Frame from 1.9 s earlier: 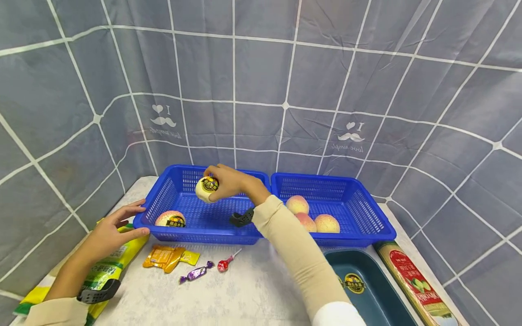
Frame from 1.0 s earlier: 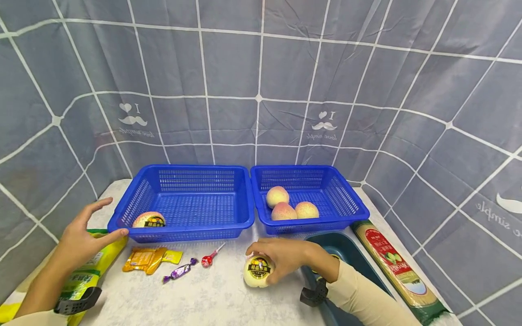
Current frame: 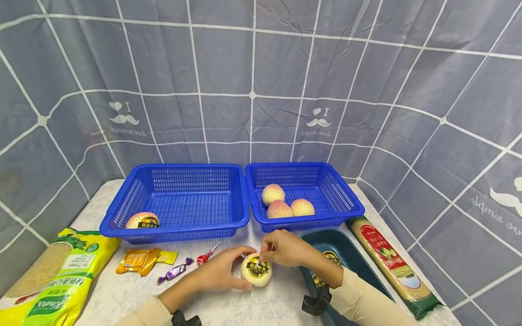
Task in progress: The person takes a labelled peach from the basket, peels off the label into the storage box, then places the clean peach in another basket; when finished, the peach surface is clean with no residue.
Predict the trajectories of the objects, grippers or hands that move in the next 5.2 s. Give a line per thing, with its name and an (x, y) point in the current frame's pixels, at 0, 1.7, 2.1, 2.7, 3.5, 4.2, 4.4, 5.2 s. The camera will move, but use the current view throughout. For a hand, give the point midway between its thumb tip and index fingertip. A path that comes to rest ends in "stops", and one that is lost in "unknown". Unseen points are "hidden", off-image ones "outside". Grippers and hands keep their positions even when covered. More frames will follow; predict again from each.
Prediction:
pale yellow peach with red blush: (257, 270) (255, 268) (258, 261) (296, 169) (293, 187) (298, 194) stops
round black and gold label: (258, 266) (344, 280) stops
left hand: (252, 272) (251, 271) (255, 260) (291, 173) (290, 189) (282, 184) (260, 182) (105, 225)
right hand: (259, 262) (341, 271) unknown

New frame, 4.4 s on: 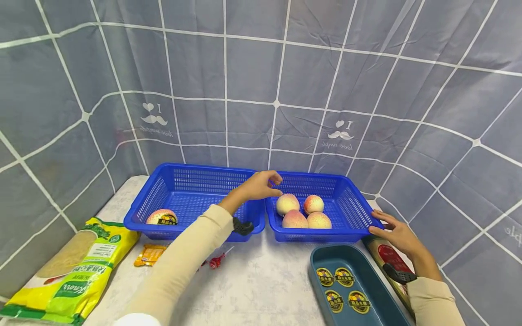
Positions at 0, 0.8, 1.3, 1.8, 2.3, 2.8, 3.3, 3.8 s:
pink and yellow peach: (162, 220) (162, 220) (162, 220) (162, 220) (163, 220) (183, 199) (253, 229) (269, 281)
round black and gold label: (167, 220) (167, 220) (167, 220) (167, 220) (167, 222) (188, 201) (260, 232) (274, 284)
left hand: (277, 189) (130, 217) stops
right hand: (370, 221) (296, 179) (223, 174) (162, 204) (159, 220) (181, 197) (249, 228) (263, 279)

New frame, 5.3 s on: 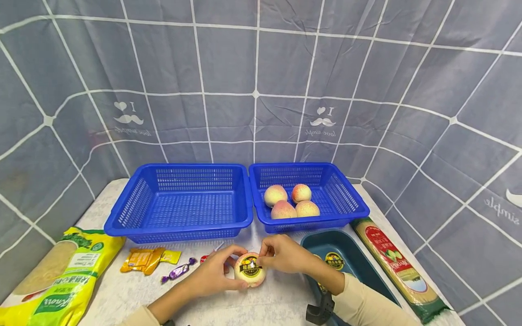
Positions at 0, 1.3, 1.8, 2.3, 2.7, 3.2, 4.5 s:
pink and yellow peach: (250, 270) (250, 269) (250, 268) (249, 269) (249, 270) (251, 262) (335, 195)
round black and gold label: (250, 266) (341, 302) (338, 309) stops
left hand: (246, 270) (245, 271) (244, 271) (244, 271) (244, 270) (251, 262) (333, 194)
right hand: (257, 264) (347, 298) (343, 304) (354, 211) (357, 211) stops

